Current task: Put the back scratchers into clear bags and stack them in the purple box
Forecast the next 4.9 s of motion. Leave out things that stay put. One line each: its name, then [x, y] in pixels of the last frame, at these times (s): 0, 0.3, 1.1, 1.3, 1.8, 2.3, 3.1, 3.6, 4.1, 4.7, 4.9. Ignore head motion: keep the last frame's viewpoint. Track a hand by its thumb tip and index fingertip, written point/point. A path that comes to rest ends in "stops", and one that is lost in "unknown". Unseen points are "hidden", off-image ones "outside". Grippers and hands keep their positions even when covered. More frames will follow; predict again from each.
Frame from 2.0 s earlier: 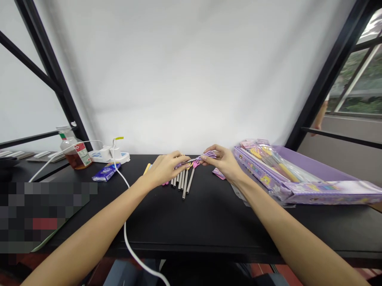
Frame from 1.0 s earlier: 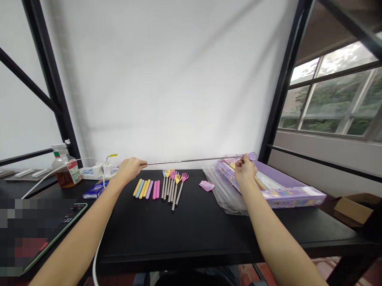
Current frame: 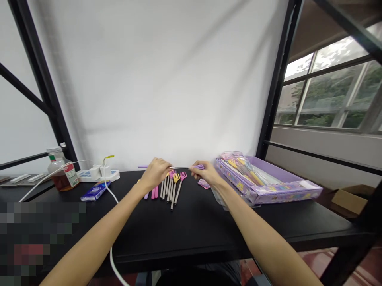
purple telescopic back scratcher: [172, 167] [172, 168] [181, 159] [173, 166] [175, 160] [181, 160] [170, 170] [179, 169] [177, 168] [178, 176] [178, 176]
left hand: [171, 169]/[172, 169] [175, 169]/[175, 168] [152, 162]/[151, 162] [170, 166]/[170, 166] [156, 164]/[156, 164] [137, 165]/[138, 167] [176, 171]/[175, 172] [175, 174]/[177, 171] [175, 175]/[175, 173] [176, 179]/[177, 177] [176, 180]/[178, 178]
right hand: [189, 165]/[194, 169] [186, 162]/[192, 166] [226, 147]/[229, 156] [192, 161]/[195, 166] unknown

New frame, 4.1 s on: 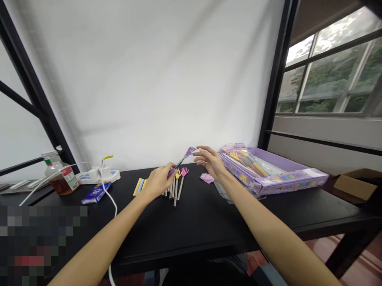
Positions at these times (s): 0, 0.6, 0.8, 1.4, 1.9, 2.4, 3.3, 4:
purple telescopic back scratcher: [178, 164] [180, 172] [180, 172] [181, 173] [182, 173] [182, 174] [182, 167] [184, 159]
clear plastic bag: hidden hidden hidden [226, 183] [226, 183] [226, 181] [195, 182] [163, 163]
left hand: [176, 171]/[176, 169] [178, 176]/[179, 173] [178, 176]/[180, 174] [178, 177]/[180, 173] [178, 178]/[180, 174] [179, 178]/[181, 174] [184, 169]/[189, 168] [169, 164]/[160, 153]
right hand: [200, 149]/[198, 149] [227, 172]/[222, 166] [223, 169]/[220, 166] [223, 174]/[223, 170] [223, 175]/[223, 172] [223, 171]/[221, 168] [180, 184]/[181, 184] [190, 164]/[187, 164]

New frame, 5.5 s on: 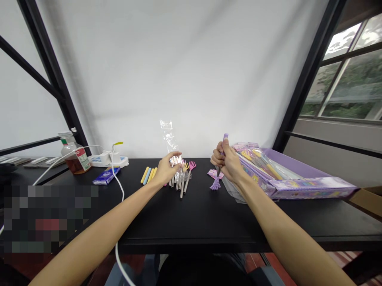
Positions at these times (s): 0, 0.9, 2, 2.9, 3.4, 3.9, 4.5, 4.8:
purple telescopic back scratcher: [220, 163] [211, 160] [205, 160] [208, 155] [206, 153] [194, 160] [199, 159] [199, 158]
clear plastic bag: [173, 151] [173, 148] [168, 150] [174, 163] [171, 161] [166, 157] [168, 156] [170, 157]
left hand: [182, 165]/[182, 154] [187, 166]/[185, 158] [182, 160]/[179, 155] [183, 163]/[185, 154] [183, 161]/[182, 151] [177, 158]/[172, 148] [174, 160]/[175, 149] [176, 160]/[177, 149]
right hand: [228, 137]/[222, 153] [223, 140]/[223, 147] [219, 144]/[217, 150] [221, 143]/[219, 147] [216, 147]/[215, 149] [202, 163]/[198, 162] [207, 159]/[204, 159] [207, 159]/[204, 159]

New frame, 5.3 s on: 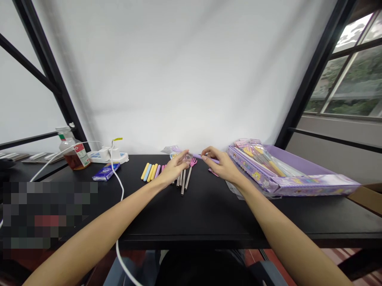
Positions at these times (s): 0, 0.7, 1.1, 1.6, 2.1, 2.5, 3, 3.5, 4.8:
purple telescopic back scratcher: [196, 156] [195, 156] [195, 155] [190, 152] [187, 150] [188, 153] [182, 155] [179, 156] [173, 152]
clear plastic bag: [178, 153] [178, 151] [178, 149] [181, 149] [180, 148] [181, 150] [175, 153] [167, 150] [173, 152]
left hand: [191, 162]/[191, 149] [189, 154]/[193, 147] [170, 143]/[177, 143] [177, 144]/[187, 145] [180, 145]/[191, 146] [180, 144]/[186, 143] [186, 153]/[183, 147] [183, 150]/[179, 145] [190, 156]/[187, 148]
right hand: [203, 157]/[203, 158] [201, 159]/[200, 159] [202, 157]/[202, 158] [203, 154]/[209, 154] [203, 150]/[206, 160] [202, 151]/[208, 162] [196, 158]/[197, 161] [196, 156]/[203, 164] [192, 166]/[200, 170]

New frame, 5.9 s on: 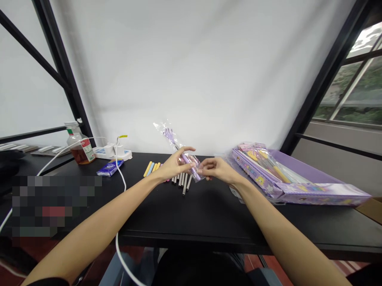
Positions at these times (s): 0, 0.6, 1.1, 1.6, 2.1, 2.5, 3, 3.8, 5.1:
purple telescopic back scratcher: [181, 154] [205, 201] [207, 207] [209, 209] [209, 209] [208, 209] [209, 209] [211, 213] [209, 206]
clear plastic bag: [180, 152] [210, 205] [213, 213] [214, 213] [214, 214] [214, 213] [214, 213] [216, 217] [214, 211]
small purple label card: [218, 173] [218, 173] [218, 171] [218, 170] [210, 159] [194, 173] [193, 163] stops
left hand: [196, 162]/[196, 151] [197, 173]/[197, 164] [190, 170]/[195, 165] [188, 166]/[191, 166] [190, 171]/[191, 170] [193, 164]/[191, 167] [195, 163]/[195, 160] [195, 164]/[194, 158] [192, 160]/[188, 159]
right hand: [197, 173]/[200, 170] [216, 164]/[219, 165] [218, 174]/[218, 168] [217, 170]/[217, 167] [209, 159]/[209, 160] [197, 171]/[195, 170] [203, 163]/[195, 161] [199, 167]/[192, 164] [195, 188]/[207, 191]

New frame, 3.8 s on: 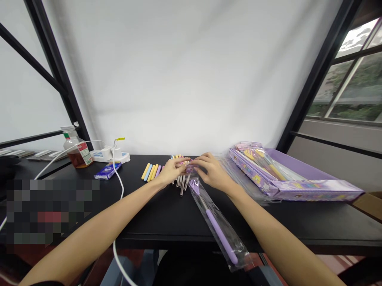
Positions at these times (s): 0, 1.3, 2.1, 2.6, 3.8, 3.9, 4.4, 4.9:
purple telescopic back scratcher: [209, 213] [206, 206] [191, 169] [240, 150] hidden hidden hidden hidden
clear plastic bag: [213, 217] [211, 211] [194, 170] [240, 150] hidden hidden hidden hidden
small purple label card: [189, 165] [189, 163] [167, 141] [221, 112] hidden hidden hidden hidden
pink-claw metal back scratcher: [188, 180] [188, 180] [188, 180] [188, 180] [188, 180] [188, 175] [202, 177] [196, 173]
left hand: [192, 164]/[192, 159] [189, 160]/[185, 159] [183, 153]/[180, 153] [225, 168]/[224, 168] [183, 159]/[182, 163] [175, 162]/[174, 165] [168, 171]/[168, 170] [168, 173]/[170, 171]
right hand: [196, 167]/[189, 165] [192, 188]/[204, 192] [191, 172]/[196, 177] [232, 142]/[233, 147] [203, 154]/[203, 154] [194, 161]/[195, 162] [199, 178]/[198, 177] [195, 174]/[193, 173]

